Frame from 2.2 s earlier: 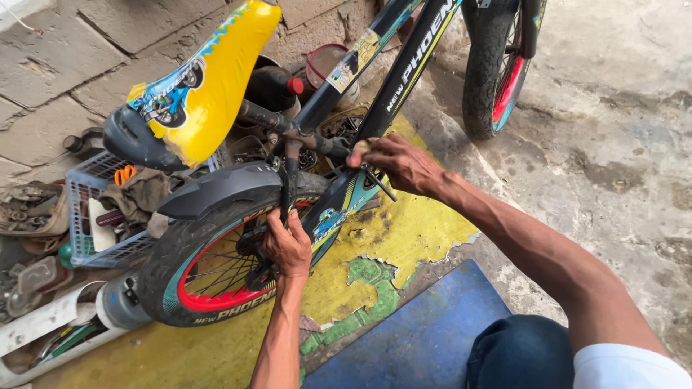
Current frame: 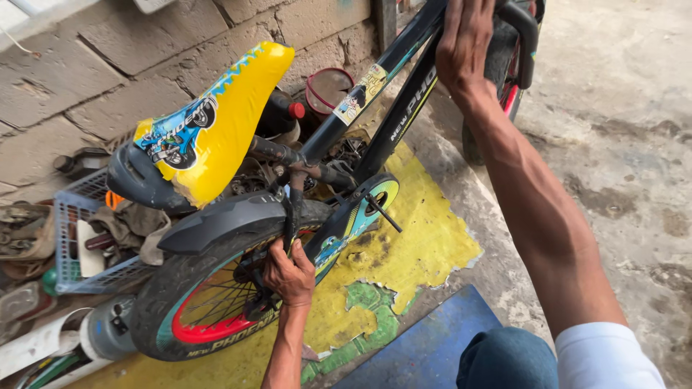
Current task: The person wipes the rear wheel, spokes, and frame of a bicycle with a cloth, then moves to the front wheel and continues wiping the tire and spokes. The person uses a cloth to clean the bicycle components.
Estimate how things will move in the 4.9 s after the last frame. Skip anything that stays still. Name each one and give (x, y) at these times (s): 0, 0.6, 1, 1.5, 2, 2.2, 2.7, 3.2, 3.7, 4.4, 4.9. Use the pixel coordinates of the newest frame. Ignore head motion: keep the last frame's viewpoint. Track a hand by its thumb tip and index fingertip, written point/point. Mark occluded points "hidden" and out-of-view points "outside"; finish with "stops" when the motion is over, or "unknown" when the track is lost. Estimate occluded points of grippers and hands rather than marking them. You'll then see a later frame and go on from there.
pinkish-brown cleaning cloth: (443, 59) (369, 76) (406, 38) (445, 37) (509, 32) (524, 50) (491, 57) (515, 50) (530, 57) (528, 90) (423, 82)
black child's bicycle with yellow saddle: (322, 178) (323, 178) (321, 175) (321, 176) (315, 183) (312, 187) (315, 188) (317, 185) (311, 190) (307, 189) (333, 168)
left hand: (298, 239)/(285, 238) (296, 237)/(283, 236) (295, 235)/(283, 234) (294, 236)/(281, 235) (288, 244)/(277, 244) (286, 249)/(274, 249) (287, 249)/(274, 249) (289, 248)/(277, 247) (285, 255)/(272, 254) (280, 251)/(269, 252) (305, 231)/(292, 230)
right hand: (453, 7)/outside (365, 123)/(336, 101) (396, 70)/(390, 45) (425, 62)/(437, 36) (512, 29)/(524, 3) (522, 42)/(538, 20) (494, 60)/(501, 44) (528, 33)/(521, 27) (532, 46)/(536, 34) (540, 82)/(539, 74) (424, 84)/(415, 69)

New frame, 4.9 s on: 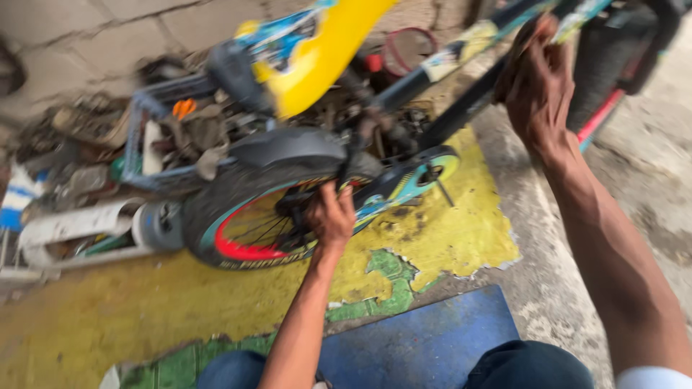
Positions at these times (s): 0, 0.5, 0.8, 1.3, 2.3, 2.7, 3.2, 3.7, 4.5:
pinkish-brown cleaning cloth: (519, 59) (446, 123) (460, 101) (429, 130) (423, 127) (420, 127) (367, 178) (364, 249) (373, 236)
black child's bicycle with yellow saddle: (391, 132) (414, 121) (419, 126) (417, 137) (418, 135) (417, 132) (424, 122) (429, 119) (422, 122)
left hand: (347, 187)/(335, 183) (357, 190)/(350, 174) (317, 203)/(325, 192) (298, 230)/(297, 217) (314, 233)/(296, 235) (310, 227)/(303, 223) (330, 210)/(331, 210) (322, 219)/(322, 215) (324, 214)/(317, 204)
right hand: (519, 62)/(515, 42) (460, 131)/(445, 129) (483, 110)/(465, 107) (444, 116)/(432, 116) (429, 112)/(428, 119) (416, 104)/(420, 113) (365, 171)/(355, 161) (336, 216)/(335, 206) (341, 199)/(346, 197)

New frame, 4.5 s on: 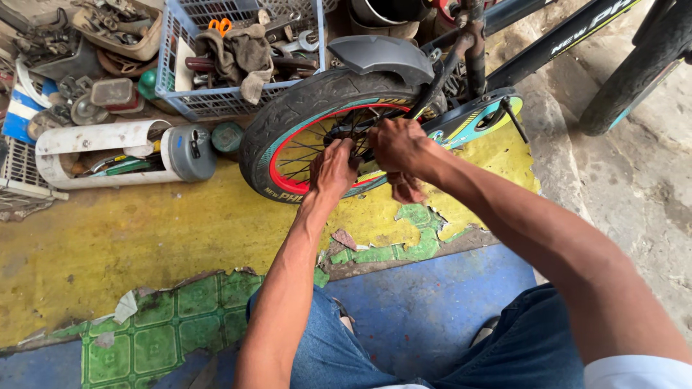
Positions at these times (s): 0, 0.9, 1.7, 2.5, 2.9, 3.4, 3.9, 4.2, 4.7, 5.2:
pinkish-brown cleaning cloth: (405, 186) (385, 172) (458, 33) (490, 54) (550, 33) (450, 93) (433, 107) (413, 134) (375, 183) (375, 144)
black child's bicycle with yellow saddle: (476, 71) (471, 72) (453, 77) (472, 68) stops
right hand: (378, 145)/(382, 144) (375, 168)/(374, 163) outside (486, 48)/(497, 34) (549, 22)/outside (465, 64)/(459, 58) (445, 77)/(432, 89) (421, 108)/(418, 112) (367, 161)/(375, 158) (376, 157)/(377, 142)

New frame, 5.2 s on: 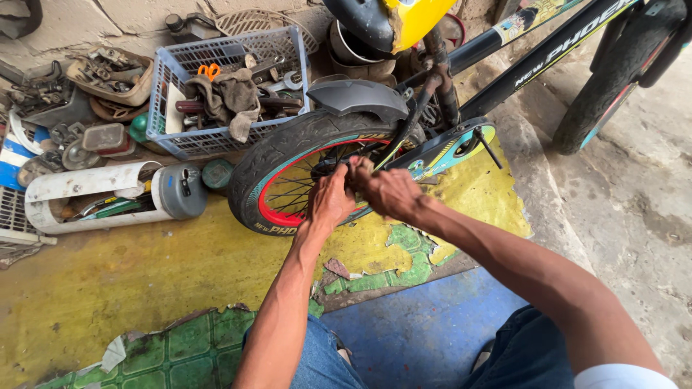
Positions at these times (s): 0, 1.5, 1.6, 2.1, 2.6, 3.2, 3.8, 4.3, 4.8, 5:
pinkish-brown cleaning cloth: (361, 173) (360, 174) (360, 175) (366, 168) (417, 128) (430, 114) (457, 73) (428, 78) (549, 47) (534, 54)
black child's bicycle with yellow saddle: (447, 99) (446, 97) (446, 96) (446, 97) (441, 103) (437, 104) stops
left hand: (349, 188)/(347, 177) (351, 186)/(353, 182) (351, 187)/(350, 183) (360, 182)/(353, 171) (359, 178)/(358, 174) (356, 180)/(353, 176) (355, 179)/(352, 176) (355, 180)/(352, 177) (351, 182)/(348, 178) (349, 183)/(346, 177)
right hand: (363, 185)/(364, 171) (376, 186)/(359, 176) (376, 188)/(358, 177) (386, 178)/(368, 166) (424, 107)/(421, 108) (433, 99)/(440, 94) (457, 65)/(455, 60) (444, 65)/(448, 59) (553, 48)/(554, 38) (537, 39)/(536, 31)

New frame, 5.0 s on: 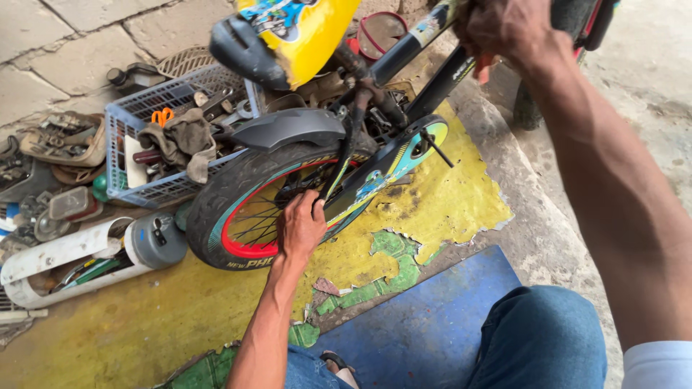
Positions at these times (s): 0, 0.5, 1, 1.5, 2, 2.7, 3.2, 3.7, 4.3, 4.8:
pinkish-brown cleaning cloth: (476, 38) (444, 36) (438, 41) (444, 40) (452, 26) (377, 70) (510, 7) (496, 19) (416, 48) (432, 50)
black child's bicycle with yellow saddle: (386, 108) (376, 114) (369, 111) (374, 109) (378, 108) (376, 111) (378, 115) (381, 110) (381, 103) (397, 101)
left hand: (320, 200)/(317, 195) (372, 154)/(361, 103) (363, 166)/(351, 133) (337, 176)/(320, 182) (343, 175)/(329, 179) (339, 176)/(326, 178) (340, 181)/(328, 183) (346, 178)/(334, 182) (348, 174)/(336, 178) (332, 195)/(328, 196)
right hand: (474, 23)/(473, 15) (446, 15)/(446, 11) (445, 25)/(443, 11) (452, 22)/(444, 3) (451, 21)/(455, 3) (376, 71)/(368, 45) outside (500, 7)/outside (411, 53)/(412, 42) (429, 47)/(432, 35)

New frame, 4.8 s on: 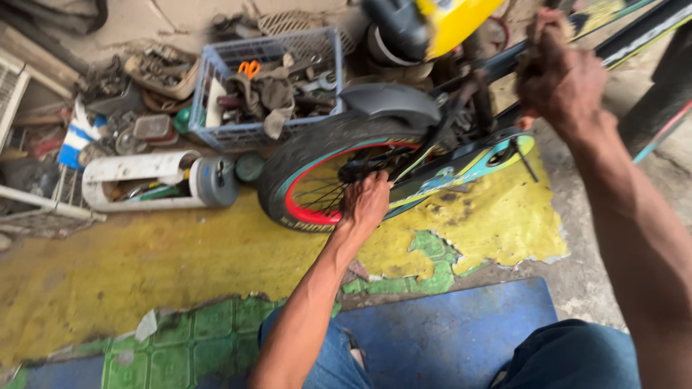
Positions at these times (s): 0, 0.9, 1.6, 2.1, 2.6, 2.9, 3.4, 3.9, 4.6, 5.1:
pinkish-brown cleaning cloth: (534, 63) (539, 76) (522, 60) (525, 58) (484, 85) (541, 47) (654, 6) (663, 3) (459, 66) (483, 70)
black child's bicycle with yellow saddle: (481, 106) (488, 106) (474, 108) (473, 109) (466, 107) (472, 104) (463, 113) (463, 114) (472, 113) (476, 110)
right hand: (532, 59)/(540, 47) (548, 65)/(553, 44) (517, 52)/(526, 35) (516, 58)/(527, 37) (485, 86)/(481, 64) (541, 49)/(537, 33) (649, 9)/outside (670, 4)/outside (466, 64)/(467, 43) (473, 95)/(488, 41)

